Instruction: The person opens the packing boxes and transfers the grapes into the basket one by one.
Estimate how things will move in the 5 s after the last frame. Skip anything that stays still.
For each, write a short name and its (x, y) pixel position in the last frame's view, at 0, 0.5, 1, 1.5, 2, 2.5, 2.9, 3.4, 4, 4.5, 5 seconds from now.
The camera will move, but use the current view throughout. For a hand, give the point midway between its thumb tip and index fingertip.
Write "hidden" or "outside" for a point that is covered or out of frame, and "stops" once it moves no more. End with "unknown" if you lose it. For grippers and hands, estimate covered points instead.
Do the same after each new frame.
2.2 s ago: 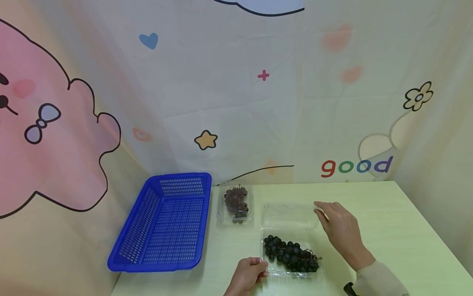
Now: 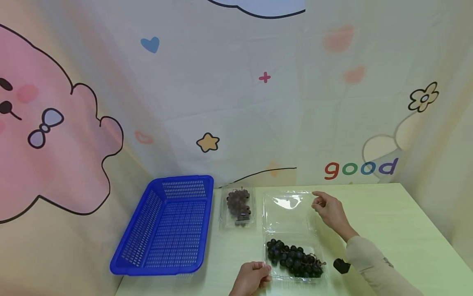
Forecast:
right hand: (310, 196) (309, 200) (307, 203) (306, 207) (306, 207) (306, 207) (306, 207) (309, 209) (311, 215) (314, 222) (315, 228)

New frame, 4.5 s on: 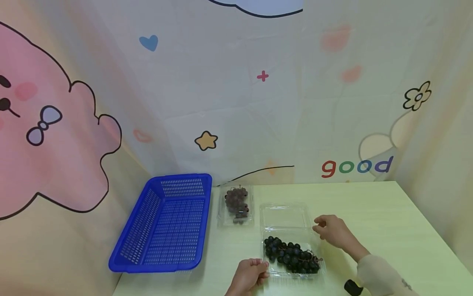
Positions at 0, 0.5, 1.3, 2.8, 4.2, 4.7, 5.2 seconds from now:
left hand: (268, 256) (269, 256) (268, 255) (268, 239) (313, 243) (314, 250) (316, 255)
right hand: (311, 220) (312, 225) (314, 236) stops

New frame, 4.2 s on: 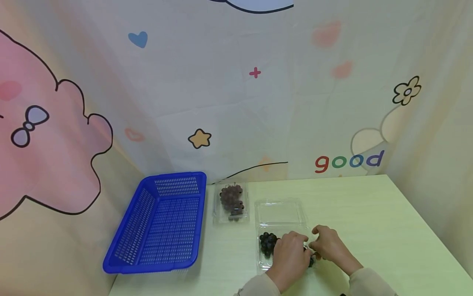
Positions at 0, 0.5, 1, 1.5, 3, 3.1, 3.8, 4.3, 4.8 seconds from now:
bunch of black grapes: (286, 251) (286, 251) (286, 251) (286, 250) (287, 249) (287, 249) (293, 247) (295, 244) (292, 234)
left hand: (307, 238) (309, 245) (310, 249) (309, 247) (302, 239) (301, 237) (299, 230) (298, 224) (295, 212)

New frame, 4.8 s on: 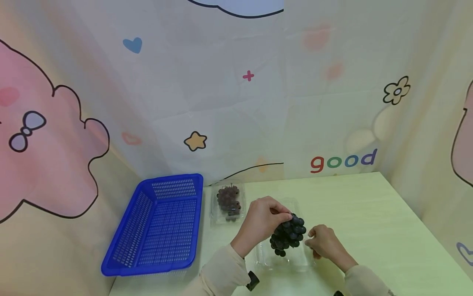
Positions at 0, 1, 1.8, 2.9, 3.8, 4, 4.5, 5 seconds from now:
bunch of black grapes: (287, 233) (279, 219) (261, 214) (219, 212) (186, 214) (178, 217) (158, 222) (135, 228)
left hand: (290, 212) (280, 197) (260, 192) (218, 191) (183, 190) (177, 191) (156, 197) (132, 203)

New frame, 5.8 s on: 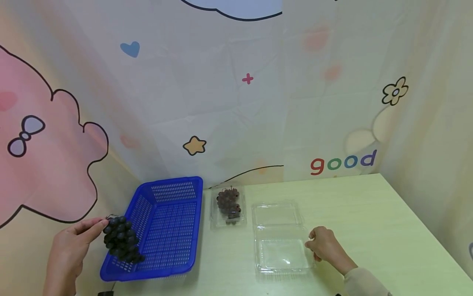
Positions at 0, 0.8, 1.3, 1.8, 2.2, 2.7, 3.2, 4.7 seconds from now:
bunch of black grapes: (122, 238) (129, 224) (137, 212) (145, 203) (148, 198) (153, 194) (155, 195) (149, 216)
left hand: (121, 212) (128, 199) (137, 190) (144, 183) (147, 178) (151, 176) (153, 179) (145, 207)

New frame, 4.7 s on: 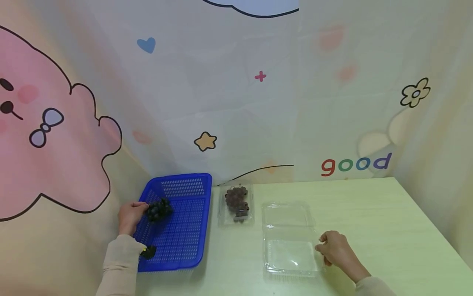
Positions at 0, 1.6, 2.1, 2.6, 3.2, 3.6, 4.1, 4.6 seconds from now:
bunch of black grapes: (159, 210) hidden (156, 229) stops

